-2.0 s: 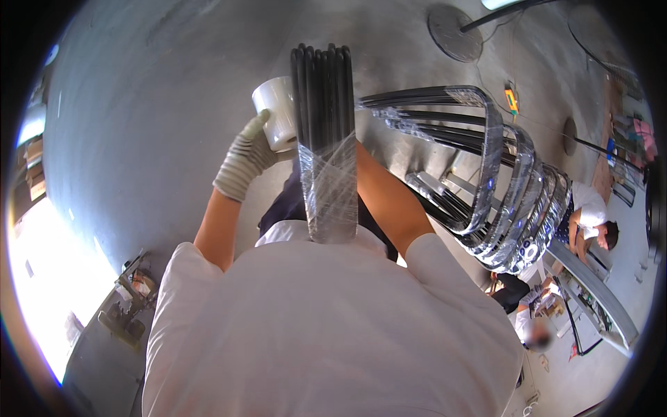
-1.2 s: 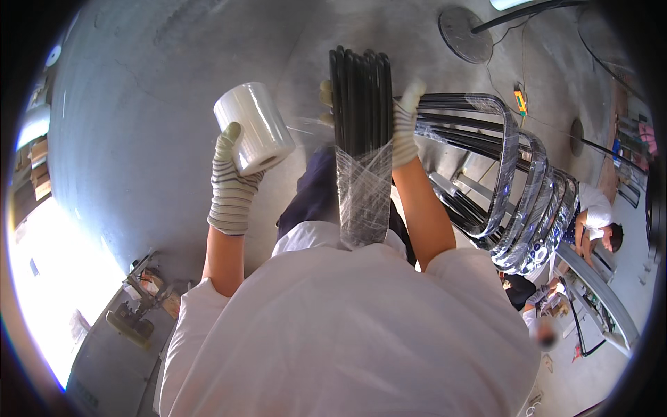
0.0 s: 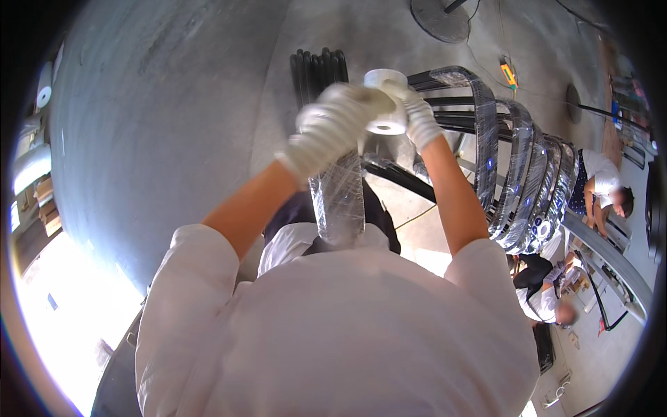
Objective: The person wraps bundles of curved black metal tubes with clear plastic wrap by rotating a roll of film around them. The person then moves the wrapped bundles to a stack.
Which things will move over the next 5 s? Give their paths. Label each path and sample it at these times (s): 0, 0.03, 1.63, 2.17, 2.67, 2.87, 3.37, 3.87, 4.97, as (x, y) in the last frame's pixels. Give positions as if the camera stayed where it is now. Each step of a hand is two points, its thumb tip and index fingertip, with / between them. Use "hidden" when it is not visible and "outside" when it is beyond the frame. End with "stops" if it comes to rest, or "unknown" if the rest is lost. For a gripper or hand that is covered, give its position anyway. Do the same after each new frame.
roll of clear plastic wrap: (386, 101) (381, 104) (294, 71) (399, 110) (224, 150) (214, 155) (244, 71) (312, 44) (235, 137)
bundle of curved black tubes: (331, 167) (331, 167) (308, 143) (344, 149) (287, 155) stops
left hand: (362, 92)/(341, 86) (344, 86)/(332, 82) (250, 82)/(245, 60) (362, 65)/(367, 72) (190, 146)/(223, 143) (189, 139)/(207, 152) (232, 38)/(243, 50) (293, 45)/(290, 50) (192, 125)/(225, 122)
right hand: (382, 85)/(381, 86) (374, 90)/(375, 90) (302, 44)/(292, 54) (412, 93)/(399, 94) (290, 127)/(292, 129) (290, 128)/(294, 130) (290, 67)/(297, 69) (336, 15)/(315, 27) (320, 142)/(321, 149)

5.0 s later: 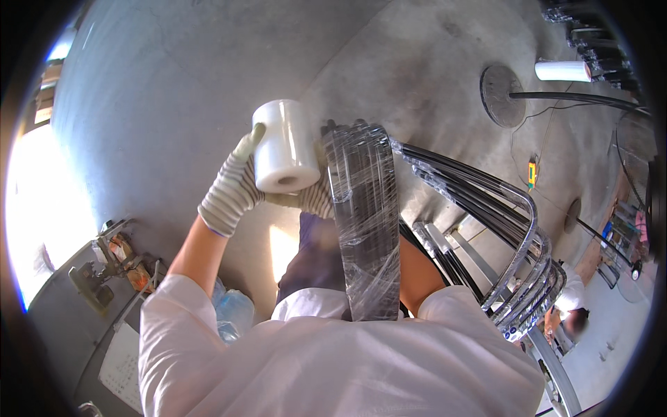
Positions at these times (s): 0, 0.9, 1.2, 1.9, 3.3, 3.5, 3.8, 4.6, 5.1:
roll of clear plastic wrap: (285, 146) (414, 89) (422, 90) (440, 168) (276, 112) (298, 102) (340, 76) (392, 230) (301, 191)
bundle of curved black tubes: (365, 214) (365, 214) (365, 214) (406, 203) (379, 214) (379, 214) (379, 214) (386, 194) (371, 208)
left hand: (257, 123)/(291, 131) (373, 85)/(385, 75) (404, 64)/(377, 70) (395, 114)/(401, 134) (249, 95)/(292, 105) (291, 78)/(307, 101) (322, 71)/(335, 70) (379, 144)/(389, 149) (246, 156)/(261, 148)
right hand: (365, 187)/(358, 190) (421, 47)/(407, 63) (441, 47)/(413, 60) (451, 157)/(427, 152) (349, 192)/(353, 199) (407, 103)/(414, 120) (343, 32)/(340, 46) (418, 183)/(403, 182) (331, 161)/(312, 162)

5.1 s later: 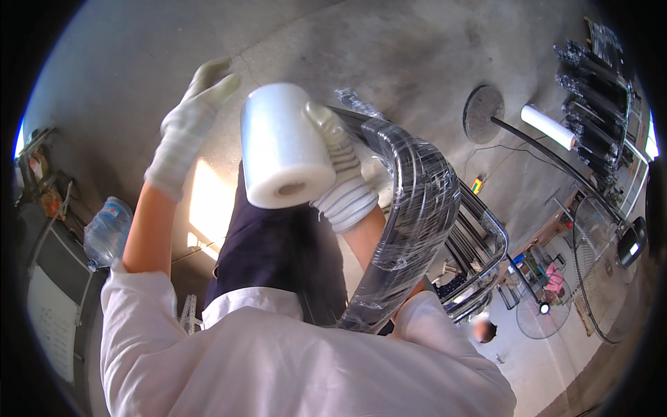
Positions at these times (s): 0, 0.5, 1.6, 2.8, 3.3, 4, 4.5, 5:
roll of clear plastic wrap: (286, 145) (286, 80) (496, 116) (449, 177) (436, 190) (441, 201) (443, 191) (466, 163)
bundle of curved black tubes: (419, 214) (419, 214) hidden (403, 223) (387, 210) (384, 210) (393, 214) (385, 220)
left hand: (225, 71)/(251, 67) (234, 49)/(304, 84) (493, 159)/(481, 116) (438, 182)/(443, 171) (444, 167)/(437, 159) (440, 168)/(437, 163) (446, 176)/(442, 170) (436, 183)/(437, 171)
right hand: (345, 121)/(313, 110) (356, 80)/(319, 60) (528, 117)/(505, 103) (472, 187)/(461, 167) (398, 198)/(461, 196) (426, 210)/(452, 199) (426, 186)/(455, 195) (458, 156)/(476, 166)

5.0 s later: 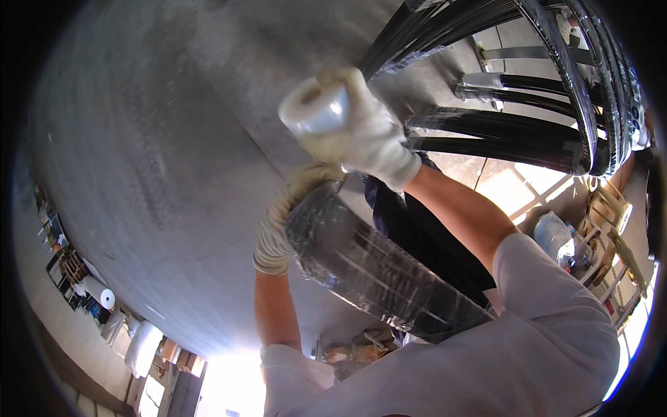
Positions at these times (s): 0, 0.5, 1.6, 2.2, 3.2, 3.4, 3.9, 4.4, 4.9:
roll of clear plastic wrap: (316, 111) (334, 17) (500, 324) (530, 353) (543, 354) (551, 359) (554, 229) (567, 195) (553, 166)
bundle of curved black tubes: (362, 266) (354, 269) (386, 289) (433, 323) (430, 353) (433, 348) (436, 167) (456, 91) (475, 70)
left hand: (325, 210)/(327, 174) (305, 211)/(334, 175) (349, 271)/(386, 229) (389, 309)/(429, 289) (375, 350)/(423, 344) (372, 348)/(429, 336) (396, 117)/(429, 87) outside/(398, 8) (522, 95)/(472, 88)
right hand: (303, 139)/(319, 79) outside (549, 298)/(464, 276) (556, 354)/(523, 309) (576, 337)/(552, 302) (585, 344)/(564, 306) (588, 219)/(547, 178) (597, 182)/(565, 136) (587, 161)/(549, 112)

